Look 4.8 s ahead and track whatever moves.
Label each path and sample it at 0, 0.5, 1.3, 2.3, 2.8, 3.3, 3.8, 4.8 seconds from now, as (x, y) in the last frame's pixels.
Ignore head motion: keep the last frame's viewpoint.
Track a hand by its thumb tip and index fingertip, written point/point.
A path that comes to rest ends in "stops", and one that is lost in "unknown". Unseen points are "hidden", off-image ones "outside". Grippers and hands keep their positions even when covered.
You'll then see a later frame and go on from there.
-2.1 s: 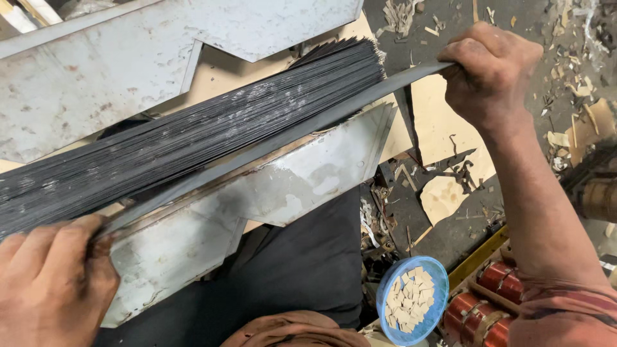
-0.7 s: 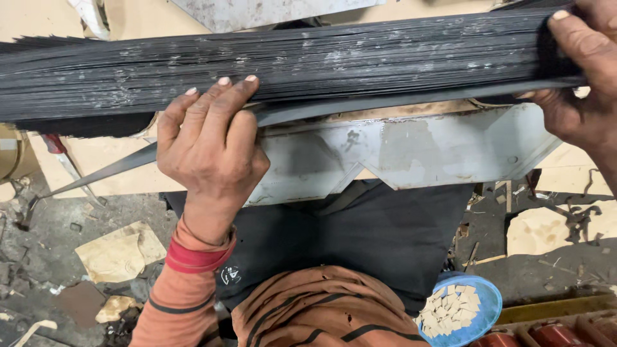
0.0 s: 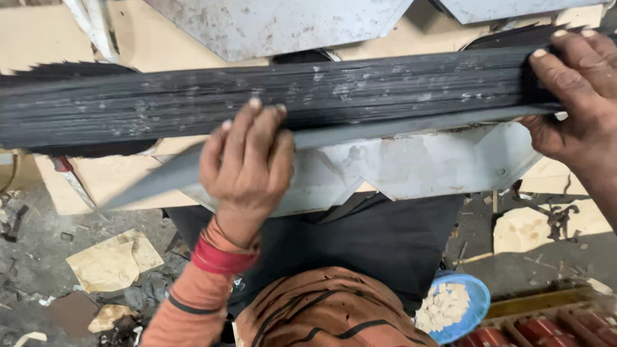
red-handled knife: (69, 175) (69, 175) (69, 175) (69, 175) (69, 175) (69, 175) (56, 158) (366, 229)
notched grey steel lamination sheet: (347, 133) (358, 131) (336, 122) (370, 135) (361, 119) hidden hidden hidden
left hand: (272, 123)/(282, 132) (277, 116)/(286, 121) (273, 118)/(299, 78) (268, 142)/(283, 152) (281, 123)/(290, 104) (286, 113)/(302, 69) (58, 165)/outside (340, 268)/(350, 236)
right hand: (508, 111)/(540, 61) (510, 112)/(539, 59) (511, 109)/(531, 57) (519, 116)/(525, 61) (515, 108)/(521, 68) (489, 106)/(511, 55) (487, 115)/(525, 40) (379, 234)/(385, 204)

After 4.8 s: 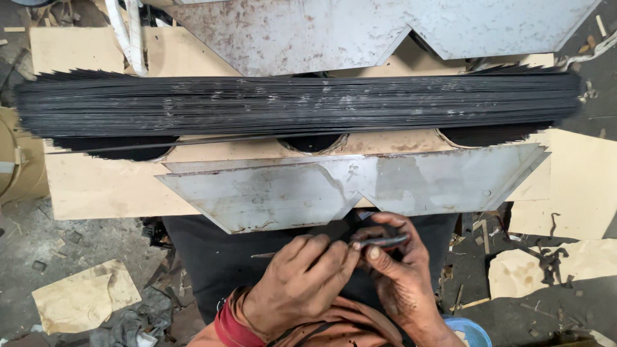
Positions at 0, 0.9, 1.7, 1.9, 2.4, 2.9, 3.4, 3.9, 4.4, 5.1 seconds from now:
red-handled knife: (364, 243) (396, 178) (364, 193) (383, 176) (378, 164) (362, 171) (469, 186) (420, 97) stops
left hand: (340, 278)/(351, 244) (285, 125)/(288, 120) (257, 138)/(271, 136) (258, 138)/(274, 131) (267, 138)/(275, 136) (293, 126)/(284, 134) (294, 120)/(289, 129) (269, 135)/(279, 114) (201, 135)/(231, 105) (210, 160)/(221, 141)
right hand: (377, 248)/(382, 221) (394, 209)/(421, 183) (359, 219)/(382, 204) (377, 194)/(404, 178) (370, 182)/(396, 159) (357, 201)/(377, 185) (421, 222)/(464, 195) (442, 133)/(478, 73) (453, 134)/(472, 102) (428, 155)/(474, 122)

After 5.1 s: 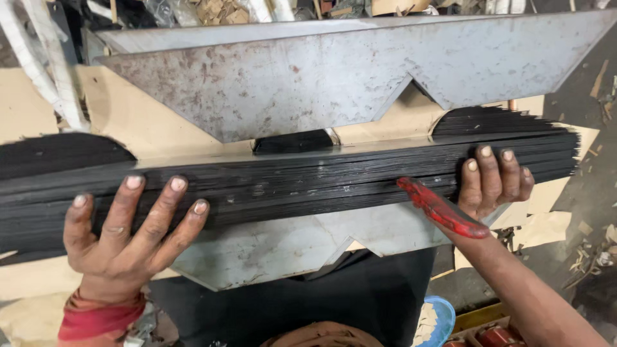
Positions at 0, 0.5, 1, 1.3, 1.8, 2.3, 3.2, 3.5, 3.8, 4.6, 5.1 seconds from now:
notched grey steel lamination sheet: (347, 227) (347, 227) (347, 227) (347, 227) (347, 227) (354, 213) (356, 219) (353, 224) (356, 222) (342, 213) (357, 237)
left hand: (184, 216)/(195, 194) (167, 198)/(120, 153) (159, 192)/(108, 146) (173, 204)/(119, 166) (322, 262)/(322, 213) (324, 258)/(332, 216) (335, 256)/(335, 206) (330, 255)/(336, 215) (336, 253)/(341, 213) (276, 219)/(274, 202) (272, 272)/(276, 253)
right hand: (416, 186)/(466, 161) (458, 189)/(491, 154) (473, 134)/(490, 106) (430, 190)/(459, 172) (375, 244)/(375, 189) (369, 243)/(377, 197) (382, 242)/(367, 191) (379, 249)/(372, 202) (382, 246)/(370, 197) (415, 203)/(397, 189) (409, 244)/(390, 222)

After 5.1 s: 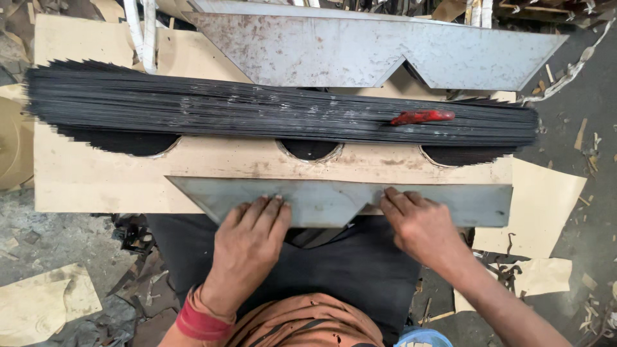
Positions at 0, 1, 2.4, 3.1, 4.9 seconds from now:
notched grey steel lamination sheet: (357, 196) (360, 187) (341, 188) (234, 140) (302, 144)
left hand: (277, 222)/(283, 203) (277, 233)/(285, 217) (155, 183)/(151, 176) outside unknown
right hand: (403, 221)/(386, 198) (381, 209)/(379, 171) (363, 193)/(365, 175) (268, 143)/(279, 138) (365, 147)/(357, 149)

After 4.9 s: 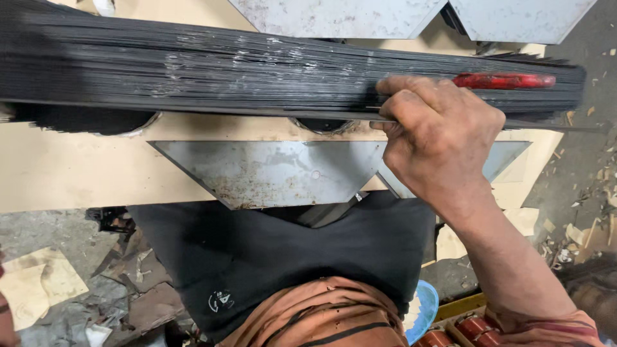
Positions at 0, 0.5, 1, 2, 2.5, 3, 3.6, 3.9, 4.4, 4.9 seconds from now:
notched grey steel lamination sheet: (323, 115) (327, 131) (338, 120) hidden hidden hidden hidden hidden hidden hidden
notched grey steel lamination sheet: (366, 160) (366, 160) (366, 160) (366, 160) (366, 160) (366, 160) (367, 167) (363, 153) (368, 141) (400, 112)
right hand: (400, 118)/(394, 121) (399, 120)/(396, 123) (407, 131)/(420, 134) (432, 157)/(469, 142) (417, 153)/(431, 154) (376, 195)/(375, 149) (377, 202)/(380, 157) (366, 189)/(370, 182) (520, 152)/(527, 152) (568, 106)/(579, 109)

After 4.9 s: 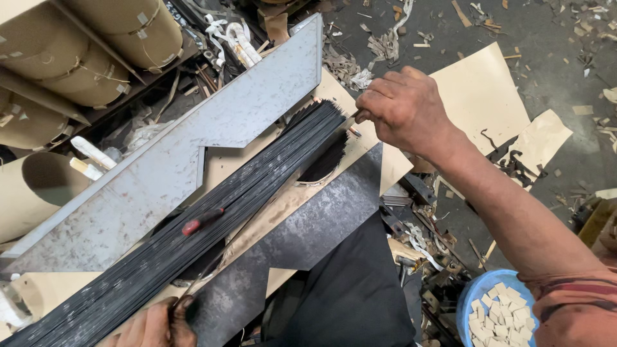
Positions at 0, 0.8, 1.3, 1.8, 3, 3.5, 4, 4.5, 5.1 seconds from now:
notched grey steel lamination sheet: (253, 217) (254, 253) (228, 247) (179, 277) (224, 256) (203, 259) hidden hidden hidden
left hand: (173, 308)/(163, 303) (186, 320)/(177, 304) (164, 305)/(166, 291) (152, 296)/(153, 288) outside outside (281, 297)/(255, 261) (281, 302)/(257, 270) (211, 189)/(179, 122)
right hand: (365, 111)/(370, 110) (387, 128)/(379, 127) (379, 108)/(380, 111) unknown

